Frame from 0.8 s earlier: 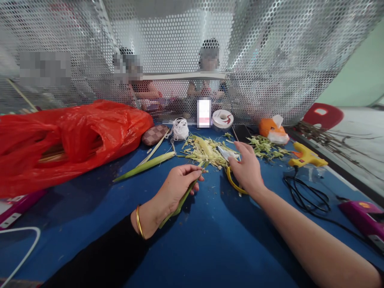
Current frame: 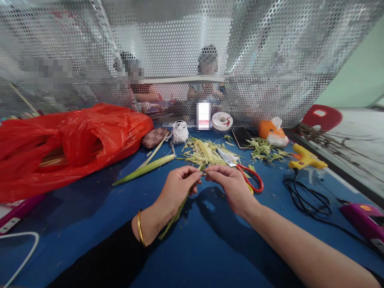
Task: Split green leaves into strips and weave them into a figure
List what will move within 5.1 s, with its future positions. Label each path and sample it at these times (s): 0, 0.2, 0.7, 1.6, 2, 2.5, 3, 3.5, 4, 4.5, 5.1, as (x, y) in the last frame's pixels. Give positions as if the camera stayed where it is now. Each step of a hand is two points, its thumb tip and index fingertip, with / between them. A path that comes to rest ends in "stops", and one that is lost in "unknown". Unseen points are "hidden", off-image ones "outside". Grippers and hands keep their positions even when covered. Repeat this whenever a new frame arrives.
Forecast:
split green leaf strips: (187, 195) (187, 198) (201, 191) (257, 131) (279, 121) (267, 112) (199, 117) (200, 117) (206, 116) (221, 123) (224, 120)
left hand: (205, 173)/(202, 177) (207, 176)/(205, 180) (211, 182)/(207, 181) (179, 246)/(178, 194) (205, 230)/(212, 189) (196, 126)/(199, 136) (197, 103)/(201, 112) (209, 122)/(207, 126) (205, 119)/(206, 125) (212, 133)/(213, 140) (216, 127)/(217, 136)
right hand: (207, 172)/(206, 171) (206, 173)/(206, 173) (216, 160)/(214, 165) (279, 107)/(271, 113) (297, 97)/(287, 103) (286, 101)/(272, 104) (221, 110)/(211, 116) (201, 132)/(206, 144) (203, 123)/(206, 139) (227, 111)/(231, 114) (243, 110)/(239, 115)

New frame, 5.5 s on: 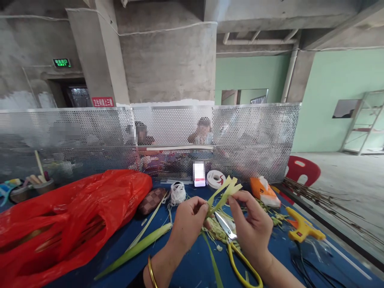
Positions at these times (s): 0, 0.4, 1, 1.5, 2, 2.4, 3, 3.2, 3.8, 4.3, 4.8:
split green leaf strips: (216, 200) (216, 204) (209, 207) (228, 203) (227, 203) (214, 195) (202, 192) (194, 192) (197, 197) (204, 199) (206, 207)
left hand: (210, 205)/(210, 211) (213, 208)/(213, 203) (204, 198)/(201, 196) (210, 200)/(211, 220) (218, 213)/(221, 219) (214, 203)/(213, 205) (195, 193)/(194, 195) (189, 190)/(188, 190) (201, 196)/(200, 196) (205, 202)/(205, 196) (212, 208)/(211, 205)
right hand: (232, 199)/(230, 201) (219, 199)/(220, 196) (209, 209)/(207, 209) (224, 199)/(221, 202) (225, 198)/(223, 199) (231, 188)/(230, 188) (222, 197)/(224, 203) (213, 206)/(217, 212) (213, 205)/(210, 206) (213, 204)/(218, 211) (213, 208)/(211, 207)

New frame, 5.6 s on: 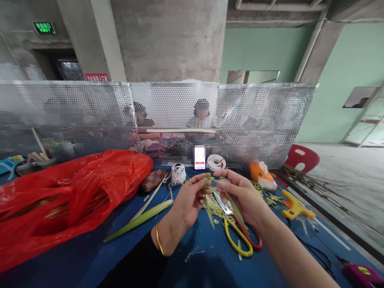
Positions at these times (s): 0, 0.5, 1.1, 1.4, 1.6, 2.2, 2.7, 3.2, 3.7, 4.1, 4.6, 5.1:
split green leaf strips: (210, 179) (217, 178) (214, 183) (216, 183) (217, 183) (217, 185) (216, 180) (213, 183) (212, 179) (213, 175) (209, 181) (229, 172)
left hand: (209, 179)/(209, 176) (213, 183)/(212, 179) (217, 187)/(214, 184) (214, 179)/(215, 186) (219, 187)/(216, 186) (220, 190)/(214, 183) (215, 183)/(214, 176) (216, 183)/(213, 182) (212, 178)/(214, 180) (213, 185)/(215, 176) (205, 175)/(206, 175) (168, 163)/(167, 160)
right hand: (219, 181)/(216, 177) (221, 174)/(221, 180) (216, 177)/(218, 189) (214, 179)/(219, 189) (216, 179)/(218, 188) (214, 186)/(216, 185) (219, 170)/(219, 191) (214, 185)/(216, 183) (218, 182)/(217, 182) (221, 178)/(219, 180) (222, 182)/(217, 184) (237, 172)/(236, 176)

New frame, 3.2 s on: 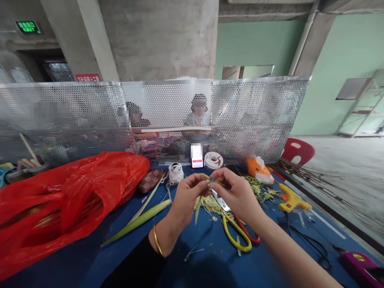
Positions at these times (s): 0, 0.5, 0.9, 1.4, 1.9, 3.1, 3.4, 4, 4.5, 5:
split green leaf strips: (209, 182) (208, 177) (209, 173) (205, 180) (225, 170) (211, 180) (208, 184) (205, 185) (202, 182) (210, 185)
left hand: (211, 181)/(209, 181) (207, 177)/(210, 178) (210, 184)/(211, 174) (201, 173)/(202, 174) (163, 163)/(162, 160) (212, 186)/(215, 183) (212, 185)/(211, 181) (207, 181)/(206, 181) (203, 180)/(202, 175) (208, 184)/(211, 181)
right hand: (210, 183)/(212, 182) (214, 180)/(213, 180) (217, 176)/(215, 178) (218, 180)/(213, 183) (233, 169)/(232, 173) (219, 181)/(217, 185) (216, 185)/(213, 189) (215, 187)/(210, 186) (210, 194)/(211, 194) (213, 179)/(210, 182)

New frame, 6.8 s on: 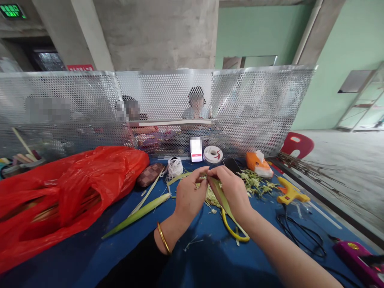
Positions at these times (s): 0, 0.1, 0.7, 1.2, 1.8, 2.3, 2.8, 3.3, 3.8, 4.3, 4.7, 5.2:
split green leaf strips: (209, 178) (208, 179) (207, 180) (212, 175) (208, 178) (206, 177) (206, 178) (203, 179) (211, 176) (212, 185) (204, 179) (201, 177)
left hand: (206, 182)/(211, 168) (206, 182)/(210, 169) (209, 181)/(210, 169) (209, 176)/(211, 171) (206, 175)/(196, 168) (204, 175)/(194, 170) (206, 175)/(196, 177) (206, 177)/(202, 178) (213, 179)/(209, 183) (214, 180)/(214, 185) (205, 173)/(205, 175) (201, 172)/(202, 172)
right hand: (212, 179)/(208, 179) (210, 180)/(207, 181) (211, 180)/(206, 185) (211, 173)/(210, 177) (208, 175)/(210, 180) (207, 177)/(208, 183) (204, 177)/(206, 183) (204, 178)/(206, 183) (209, 171)/(214, 177) (208, 170)/(212, 181) (206, 181)/(215, 194) (214, 185)/(218, 195)

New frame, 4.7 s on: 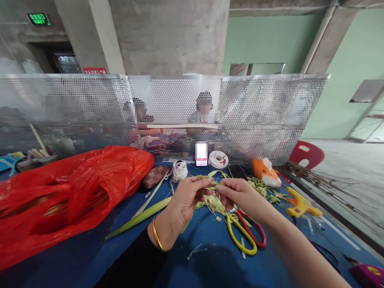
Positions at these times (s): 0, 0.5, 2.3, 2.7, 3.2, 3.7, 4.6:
split green leaf strips: (212, 185) (208, 182) (201, 189) (199, 182) (204, 186) (208, 186) (210, 185)
right hand: (215, 187)/(223, 201) (222, 192)/(226, 203) (204, 207)/(200, 208) (202, 208)/(198, 207) (199, 206)/(194, 208) (212, 192)/(208, 195) (213, 183)/(219, 190)

